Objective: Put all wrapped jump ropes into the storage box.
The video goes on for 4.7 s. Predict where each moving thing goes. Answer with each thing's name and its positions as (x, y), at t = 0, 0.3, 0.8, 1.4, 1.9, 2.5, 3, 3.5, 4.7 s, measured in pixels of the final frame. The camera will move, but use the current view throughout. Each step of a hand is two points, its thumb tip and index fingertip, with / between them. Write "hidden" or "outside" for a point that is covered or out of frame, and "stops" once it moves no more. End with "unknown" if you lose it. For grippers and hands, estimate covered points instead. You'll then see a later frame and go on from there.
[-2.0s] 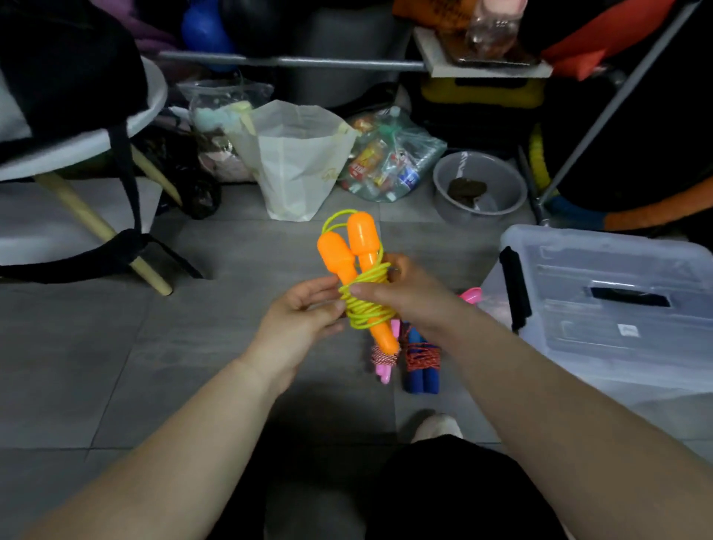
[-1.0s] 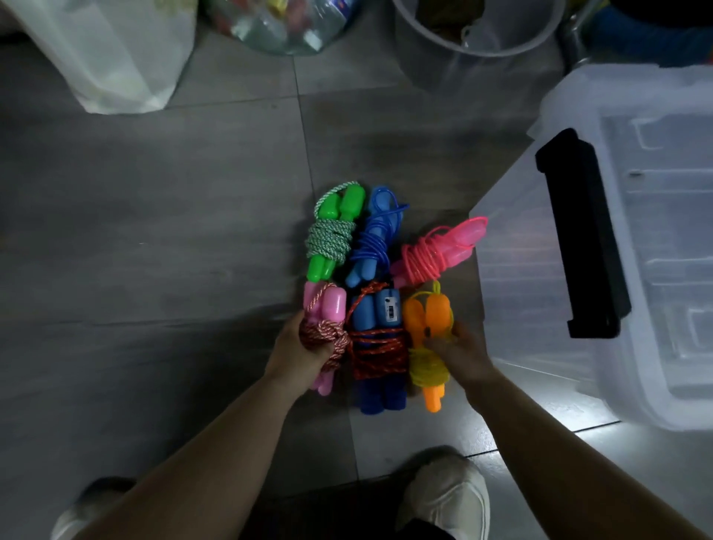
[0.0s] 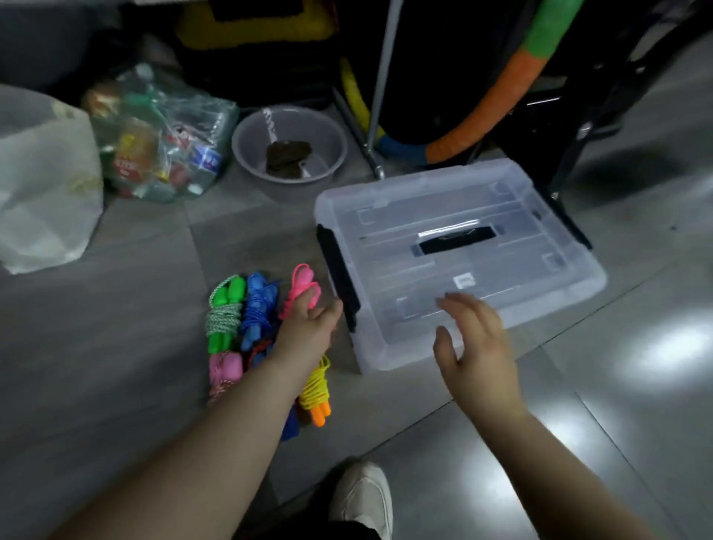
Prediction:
clear plastic storage box: (451, 284) (437, 282) (441, 340) (446, 355) (465, 365) (465, 365) (465, 365) (442, 350) (452, 335)
clear box lid with black handle: (457, 251) (448, 254) (451, 314) (453, 330) (459, 338) (471, 337) (513, 292) (458, 243) (448, 230)
left hand: (337, 300)/(317, 282) (367, 278)/(340, 275) (339, 344)/(315, 343) (291, 330)/(285, 348) (299, 317)/(286, 297) (350, 515)/(367, 456) (386, 349)/(376, 298) (331, 360)/(305, 332) (355, 359)/(335, 326)
right hand: (440, 320)/(433, 295) (428, 341)/(428, 308) (466, 348)/(457, 357) (607, 308)/(597, 323) (646, 340)/(634, 346) (505, 509)/(501, 461) (547, 366)/(534, 301) (474, 253)/(458, 226) (435, 257)/(440, 208)

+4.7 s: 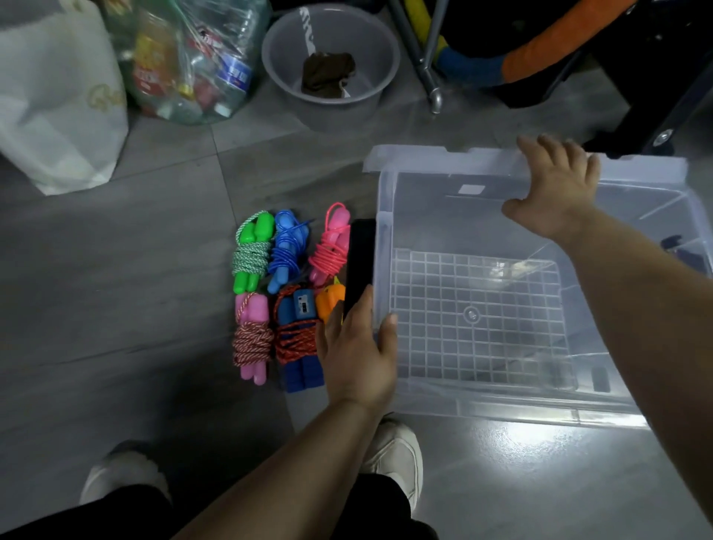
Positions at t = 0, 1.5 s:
orange jump rope with yellow cord: (331, 306) (325, 333)
light pink jump rope with striped cord: (252, 340) (238, 335)
dark blue jump rope with red cord: (299, 337) (280, 331)
clear plastic storage box: (513, 301) (465, 291)
clear box lid with black handle: (526, 167) (434, 160)
left hand: (394, 321)/(370, 278) (269, 352)/(263, 355)
right hand: (504, 202)/(520, 136) (294, 347)/(310, 337)

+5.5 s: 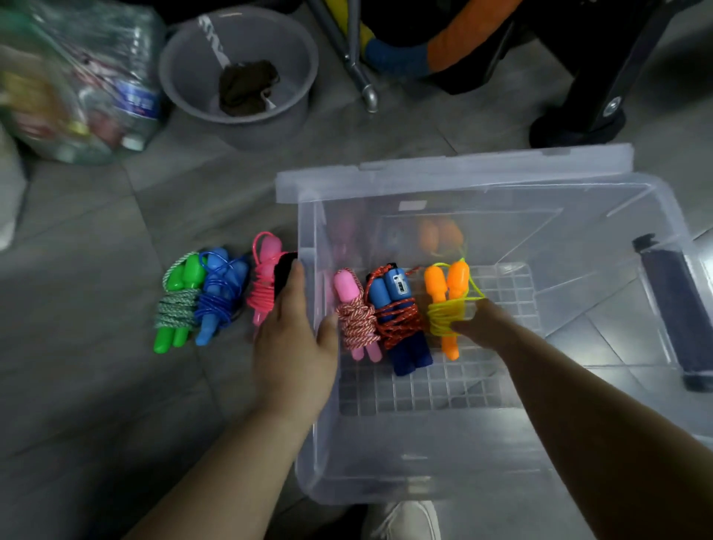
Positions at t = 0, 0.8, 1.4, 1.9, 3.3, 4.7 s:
orange jump rope with yellow cord: (447, 308) (438, 306) (438, 306) (438, 306) (438, 306) (427, 305)
dark blue jump rope with red cord: (399, 320) (399, 320) (399, 320) (399, 320) (399, 320) (374, 311)
green jump rope: (178, 305) (171, 305) (192, 306) outside (469, 318) (458, 319)
blue jump rope with blue cord: (219, 294) (219, 294) (219, 300) (1, 265) (503, 322) (492, 312)
hot pink jump rope: (264, 283) (257, 285) (252, 289) (87, 228) (524, 306) (519, 294)
left hand: (328, 302)/(290, 245) (144, 324)/(128, 316) (205, 313)/(195, 307) outside (472, 328)/(455, 314) (447, 315)/(445, 281)
right hand: (450, 322)/(458, 311) (220, 290)/(268, 307) (230, 300)/(232, 294) (54, 246)/(31, 236) (509, 307)/(513, 309) (525, 266)/(541, 258)

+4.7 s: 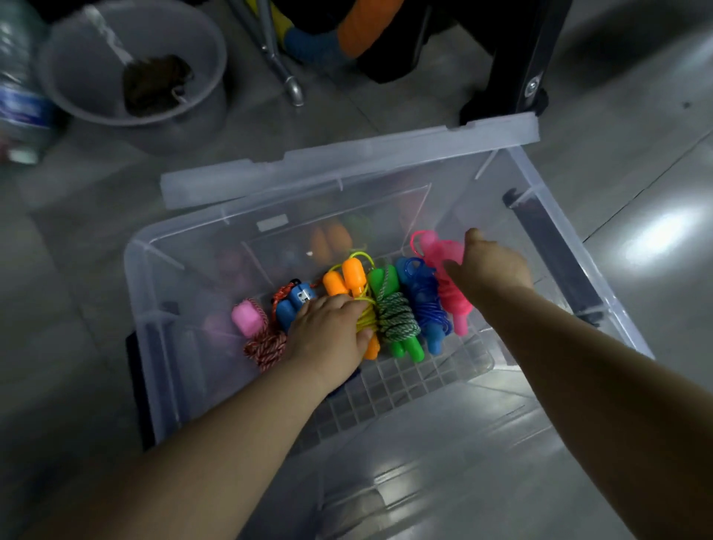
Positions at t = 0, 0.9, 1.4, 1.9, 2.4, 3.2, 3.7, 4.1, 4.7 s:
dark blue jump rope with red cord: (299, 317) (307, 330) stops
clear box lid with black handle: (356, 158) (345, 148) (359, 261) (392, 325) (391, 315) (388, 297) stops
left hand: (374, 314)/(372, 277) (174, 349)/(144, 290) (67, 376)/(84, 343) (181, 499)/(152, 412) (200, 482)/(169, 420) (186, 357)/(143, 330) (301, 377)/(256, 293) (279, 487)/(259, 313) (303, 373)/(261, 327)
right hand: (453, 253)/(470, 243) (286, 179)/(284, 136) (323, 464)/(300, 394) (299, 439)/(329, 368) (256, 462)/(300, 310) (254, 456)/(298, 298) (305, 359)/(326, 284) (530, 228)/(544, 265) (568, 234)/(580, 246)

